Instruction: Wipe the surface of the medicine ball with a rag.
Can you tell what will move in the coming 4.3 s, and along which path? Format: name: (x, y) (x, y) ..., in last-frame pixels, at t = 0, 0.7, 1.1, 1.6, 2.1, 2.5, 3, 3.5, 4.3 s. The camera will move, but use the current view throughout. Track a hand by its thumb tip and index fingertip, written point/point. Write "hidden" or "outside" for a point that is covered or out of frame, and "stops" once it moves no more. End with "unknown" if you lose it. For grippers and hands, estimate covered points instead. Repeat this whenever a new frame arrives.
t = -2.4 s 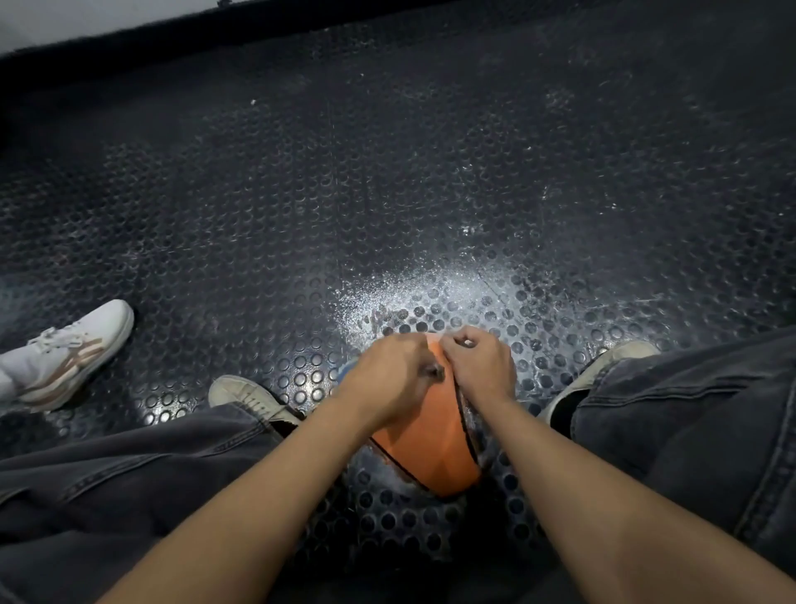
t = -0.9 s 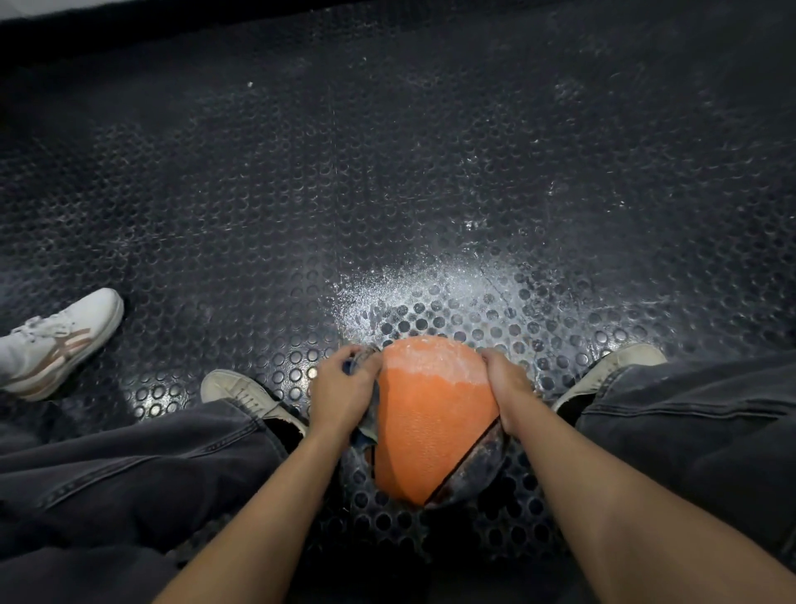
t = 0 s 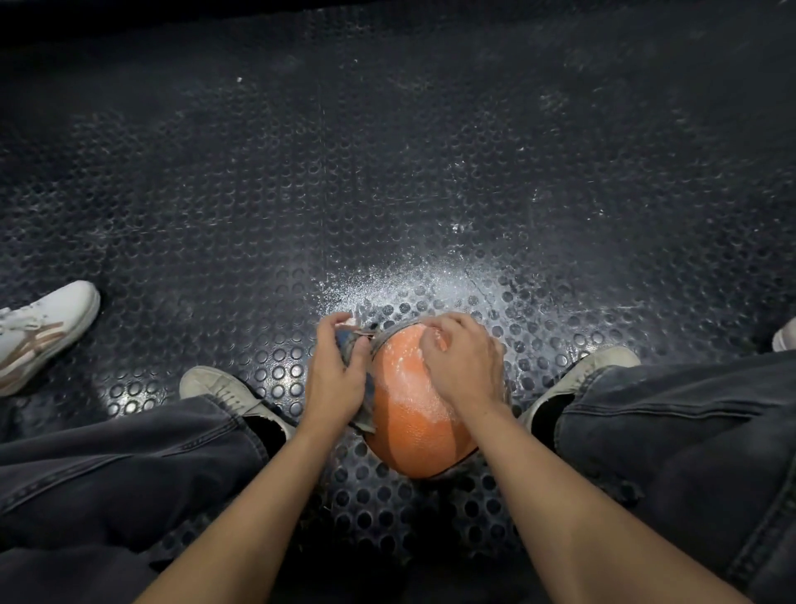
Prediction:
orange and black medicine ball: (432, 399) (433, 389) (435, 391) (438, 389) (433, 389) (433, 388) (435, 386) (428, 381) (427, 378)
blue and green rag: (356, 371) (372, 362) (379, 364) (389, 366) (386, 356) (396, 395) (394, 357) (349, 390) (381, 353)
left hand: (367, 338)/(357, 315) (387, 354)/(386, 341) (393, 357)/(401, 345) (400, 358)/(407, 350) (392, 349)/(402, 341) (412, 385)/(419, 376) (406, 347)/(408, 346) (427, 391)/(435, 386) (389, 347)/(396, 338)
right hand: (425, 326)/(424, 314) (445, 314)/(448, 320) (447, 315)/(452, 324) (451, 314)/(455, 324) (447, 316)/(452, 323) (453, 314)/(458, 321) (454, 312)/(456, 321) (458, 310)/(462, 318) (452, 306)/(444, 308)

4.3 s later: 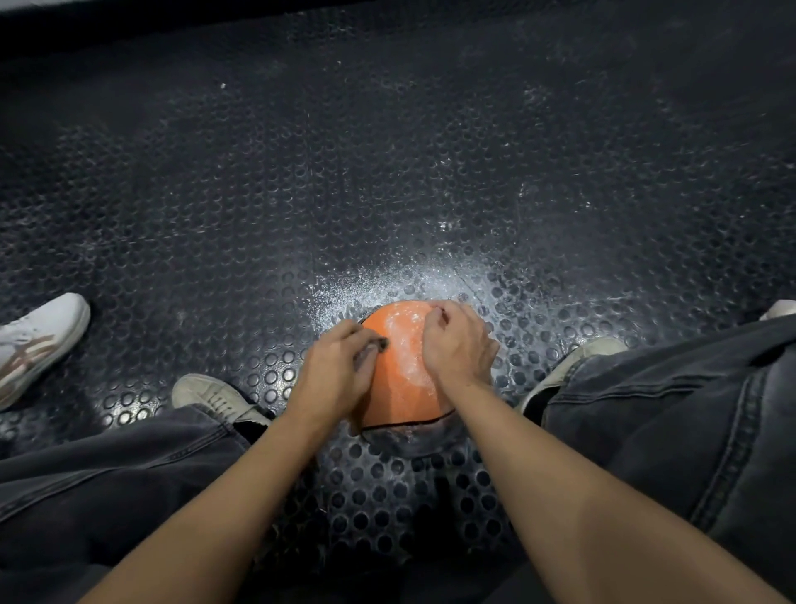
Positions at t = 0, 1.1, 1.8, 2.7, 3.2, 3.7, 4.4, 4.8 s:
orange and black medicine ball: (415, 377) (414, 367) (412, 373) (413, 379) (416, 383) (407, 388) (406, 396) (413, 401)
blue and green rag: (367, 354) (324, 365) (326, 371) (377, 345) (381, 375) (364, 336) stops
left hand: (375, 347)/(382, 339) (393, 349)/(398, 346) (399, 363)/(406, 361) (385, 334)/(394, 333) (394, 372)/(403, 370) (371, 328)/(379, 325) stops
right hand: (437, 304)/(431, 306) (440, 301)/(439, 309) (435, 308)/(434, 312) (435, 302)/(433, 314) (431, 305)/(430, 319) (420, 309)/(421, 322) (411, 319)/(414, 329) (430, 315)/(426, 338)

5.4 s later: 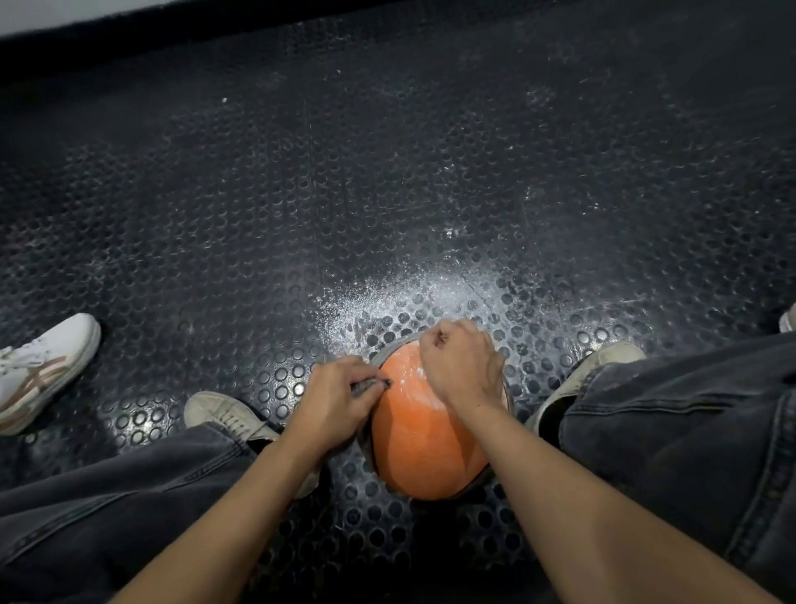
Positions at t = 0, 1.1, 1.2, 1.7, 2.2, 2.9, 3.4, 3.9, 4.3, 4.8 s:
blue and green rag: (367, 387) (374, 391) (377, 364) (376, 360) (369, 398) (388, 413) (374, 384) (388, 413) (375, 399) (326, 402)
left hand: (380, 381)/(387, 372) (390, 386)/(397, 379) (391, 360)/(398, 356) (391, 359)/(397, 351) (387, 393)/(394, 385) (408, 410)/(415, 404) (389, 379)/(396, 374) (403, 407)/(412, 401) (386, 393)/(392, 384) (352, 357)/(344, 335)
right hand: (434, 328)/(433, 349) (425, 334)/(424, 349) (422, 335)/(420, 350) (423, 337)/(422, 350) (427, 333)/(425, 351) (433, 332)/(430, 352) (432, 331)/(430, 349) (440, 330)/(436, 347) (443, 331)/(439, 345) (451, 327)/(446, 340)

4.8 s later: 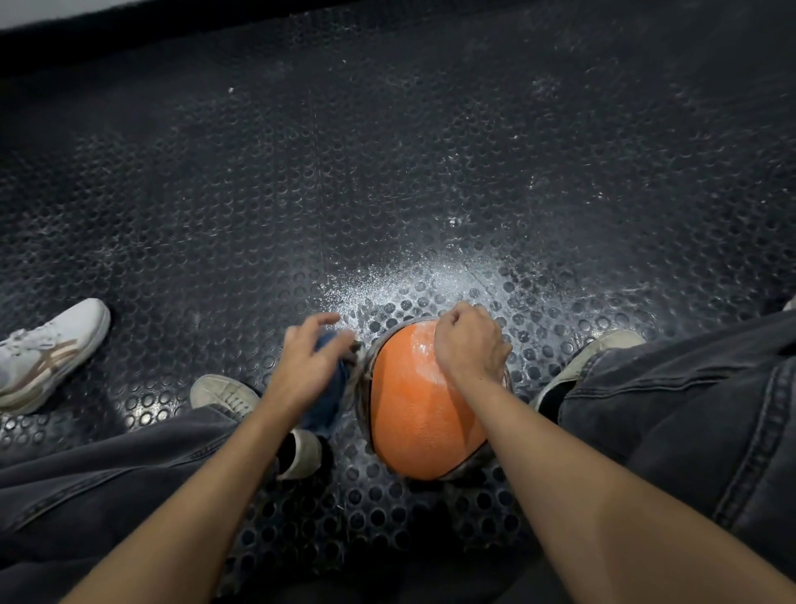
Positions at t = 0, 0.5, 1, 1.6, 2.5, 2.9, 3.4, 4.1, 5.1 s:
orange and black medicine ball: (430, 401) (436, 400) (436, 398) (434, 397) (424, 403) (430, 405) (439, 409) (439, 415) (436, 419)
blue and green rag: (328, 380) (388, 408) (391, 408) (397, 424) (374, 403) (374, 406) (361, 436) (364, 405) (363, 421)
left hand: (354, 336)/(347, 316) (415, 396)/(404, 388) (411, 382)/(393, 351) (419, 380)/(425, 363) (397, 335)/(398, 327) (399, 340)/(403, 333) (397, 367)/(404, 360) (395, 342)/(401, 339) (390, 357)/(395, 354)
right hand: (452, 309)/(447, 323) (451, 312)/(445, 324) (452, 314)/(450, 331) (451, 313)/(448, 327) (433, 317)/(433, 333) (428, 320)/(428, 334) (434, 318)/(432, 331) (434, 323)/(432, 339) (422, 328)/(423, 349)

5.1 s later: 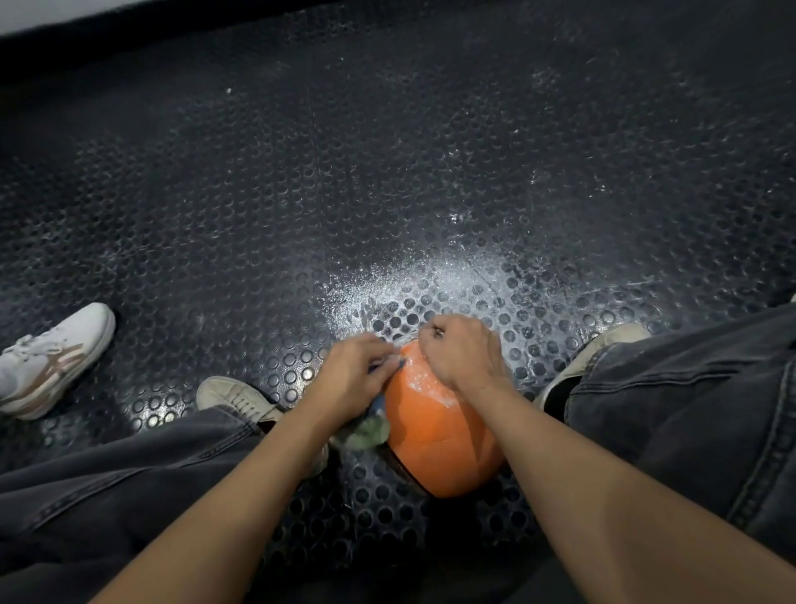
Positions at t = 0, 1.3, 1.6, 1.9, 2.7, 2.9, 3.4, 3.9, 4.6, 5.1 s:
orange and black medicine ball: (442, 417) (439, 414) (433, 416) (435, 415) (424, 411) (428, 410) (417, 408) stops
blue and green rag: (368, 421) (390, 431) (389, 406) (386, 409) (371, 410) (386, 441) (372, 423) (370, 430) (374, 427) (372, 437)
left hand: (394, 356)/(400, 353) (414, 359)/(420, 357) (406, 333)/(407, 337) (403, 337)/(405, 343) (392, 338)/(393, 339) (420, 392)/(420, 393) (396, 349)/(397, 348) (398, 355)/(398, 355) (396, 354)/(395, 355) (408, 370)/(406, 372)
right hand: (426, 326)/(427, 347) (431, 320)/(431, 344) (426, 322)/(424, 343) (427, 320)/(427, 344) (428, 319)/(426, 338) (435, 318)/(431, 339) (428, 322)/(426, 330) (432, 317)/(429, 335) (426, 320)/(424, 331) (427, 321)/(426, 344)

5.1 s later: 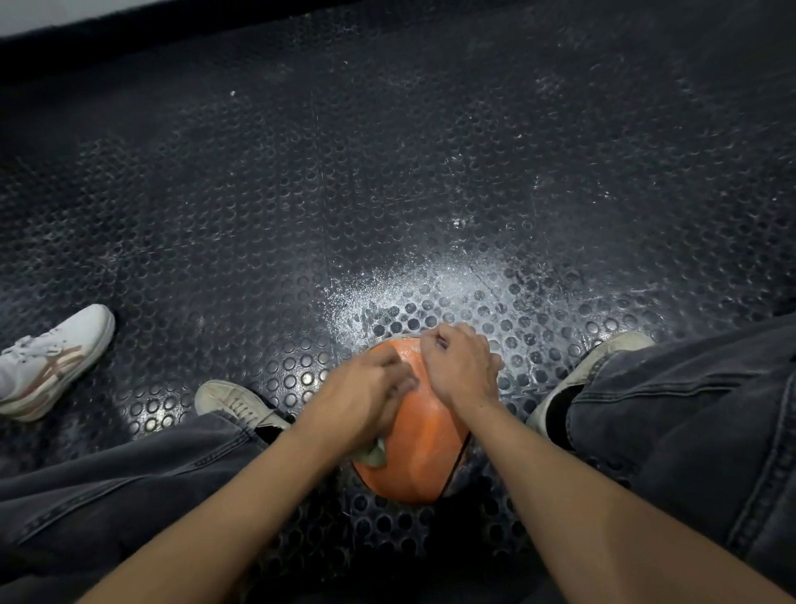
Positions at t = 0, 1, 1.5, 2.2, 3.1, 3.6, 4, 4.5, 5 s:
orange and black medicine ball: (414, 421) (408, 423) (416, 428) (423, 430) (423, 449) (428, 456) (426, 463) (437, 465) (431, 470)
blue and green rag: (372, 446) (360, 418) (372, 446) (380, 453) (363, 440) (338, 461) (361, 450) (352, 460) (360, 465)
left hand: (409, 378)/(407, 380) (396, 350)/(398, 351) (415, 378)/(418, 380) (418, 386)/(418, 385) (396, 372)/(401, 369) (384, 392)/(392, 386) (403, 386)/(407, 384) (402, 398)/(408, 390) (405, 401)/(406, 394)
right hand: (428, 328)/(427, 351) (420, 331)/(423, 354) (426, 332)/(428, 358) (428, 331)/(431, 357) (426, 345)/(429, 368) (413, 353)/(414, 373) (414, 357)/(413, 379) (428, 364)/(408, 374) (418, 367)/(401, 378)

